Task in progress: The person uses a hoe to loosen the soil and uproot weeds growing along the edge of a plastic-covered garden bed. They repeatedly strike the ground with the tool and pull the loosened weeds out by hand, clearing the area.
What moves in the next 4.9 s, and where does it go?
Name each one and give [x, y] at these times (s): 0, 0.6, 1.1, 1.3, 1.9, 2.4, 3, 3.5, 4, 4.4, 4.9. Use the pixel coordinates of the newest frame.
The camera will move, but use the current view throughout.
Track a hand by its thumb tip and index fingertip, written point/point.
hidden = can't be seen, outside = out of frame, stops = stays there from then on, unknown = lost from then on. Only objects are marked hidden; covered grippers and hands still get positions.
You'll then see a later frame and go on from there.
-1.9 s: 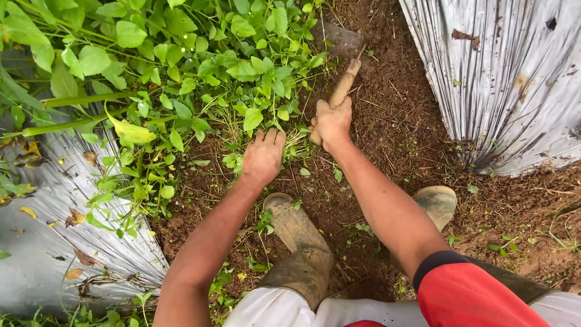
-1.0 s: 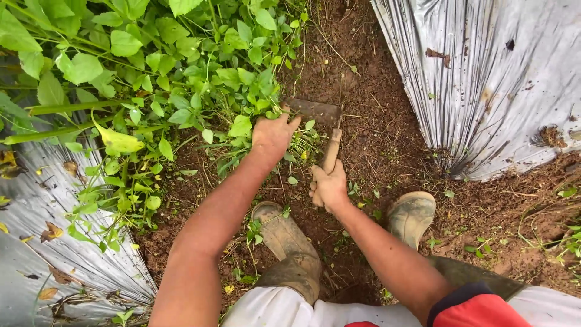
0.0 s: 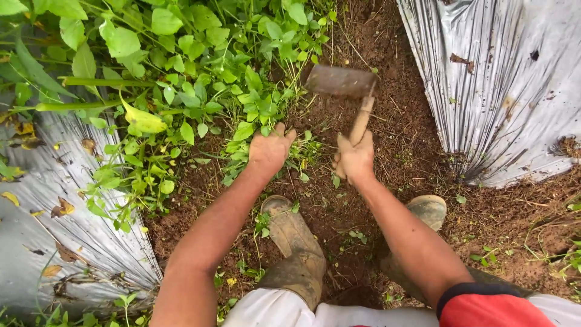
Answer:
small hoe with wooden handle: [366, 106] [353, 112] [315, 137] [355, 116] [302, 157] [369, 107] [331, 117] [323, 122] [352, 97] [336, 94] [338, 86]
bunch of green weeds: [274, 150] [264, 160] [252, 167] [255, 172] [248, 169] [248, 178] [248, 175] [237, 165] [239, 165] [239, 161] [240, 160]
left hand: [276, 147]/[285, 143] [266, 157]/[273, 153] [249, 167]/[257, 161] [252, 172]/[258, 164] [251, 164]/[279, 141] [240, 181]/[244, 168] [243, 181]/[245, 166] [229, 182]/[228, 166] [236, 182]/[232, 162] [237, 179]/[233, 162] [239, 178]/[233, 158]
right hand: [340, 140]/[349, 134] [319, 142]/[328, 138] [309, 177]/[314, 167] [325, 148]/[335, 142] [296, 198]/[301, 184] [332, 133]/[344, 124] [321, 156]/[327, 146] [313, 160]/[319, 150] [320, 124]/[328, 121] [309, 128]/[316, 121] [303, 112]/[315, 105]

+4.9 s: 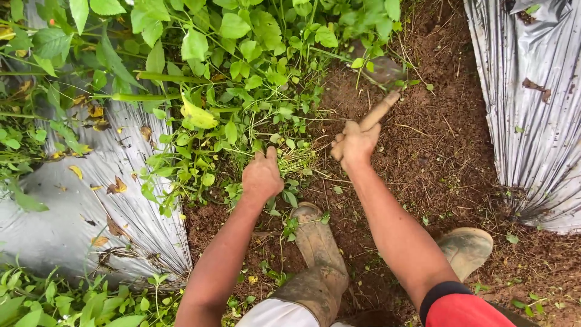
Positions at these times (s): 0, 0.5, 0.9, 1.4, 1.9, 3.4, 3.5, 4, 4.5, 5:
small hoe with wooden handle: [388, 100] [350, 100] [360, 108] [371, 79] [369, 87] [409, 152] [409, 152] [413, 147] [416, 145] [423, 148]
bunch of green weeds: [277, 162] [279, 161] [278, 158] [280, 159] [284, 159] [327, 143] [331, 145] [346, 169] [341, 181] [341, 181]
left hand: [274, 179]/[270, 159] [276, 180]/[270, 158] [274, 180]/[270, 161] [275, 179]/[271, 162] [276, 181]/[271, 159] [319, 160]/[333, 130] [323, 162]/[336, 141] [371, 153]/[363, 107] [374, 123]/[391, 117] [345, 212]/[365, 206]
right hand: [347, 122]/[361, 116] [331, 133]/[339, 128] [338, 143]/[345, 136] [349, 118]/[354, 105] [338, 123]/[347, 115] [374, 173]/[384, 173] [375, 172]/[383, 175] [381, 171]/[390, 173] [389, 169]/[396, 169] [414, 168]/[415, 165]

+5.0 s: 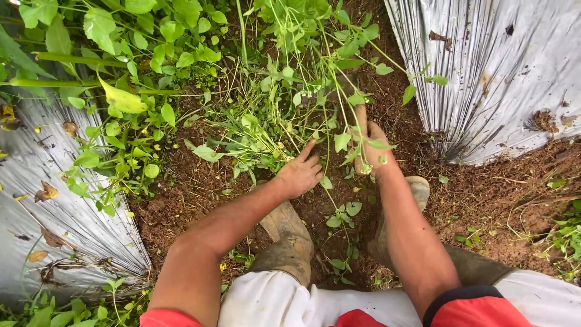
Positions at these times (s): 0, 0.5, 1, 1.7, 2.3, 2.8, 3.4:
small hoe with wooden handle: [360, 111] [358, 103] [357, 103] [362, 109] [294, 153] [356, 100] outside
bunch of green weeds: [259, 136] [259, 136] [248, 120] [217, 147] [234, 150] [306, 127] hidden
left hand: [300, 183]/[318, 175] [312, 147]/[315, 103] [307, 149]/[305, 141] [237, 140]/[191, 138] [273, 147]/[224, 156] [318, 108]/[269, 117] outside
right hand: [355, 130]/[356, 129] [346, 133]/[352, 134] [345, 132]/[351, 133] [336, 131]/[344, 132] [285, 182]/[289, 174] [349, 153]/[352, 136] outside

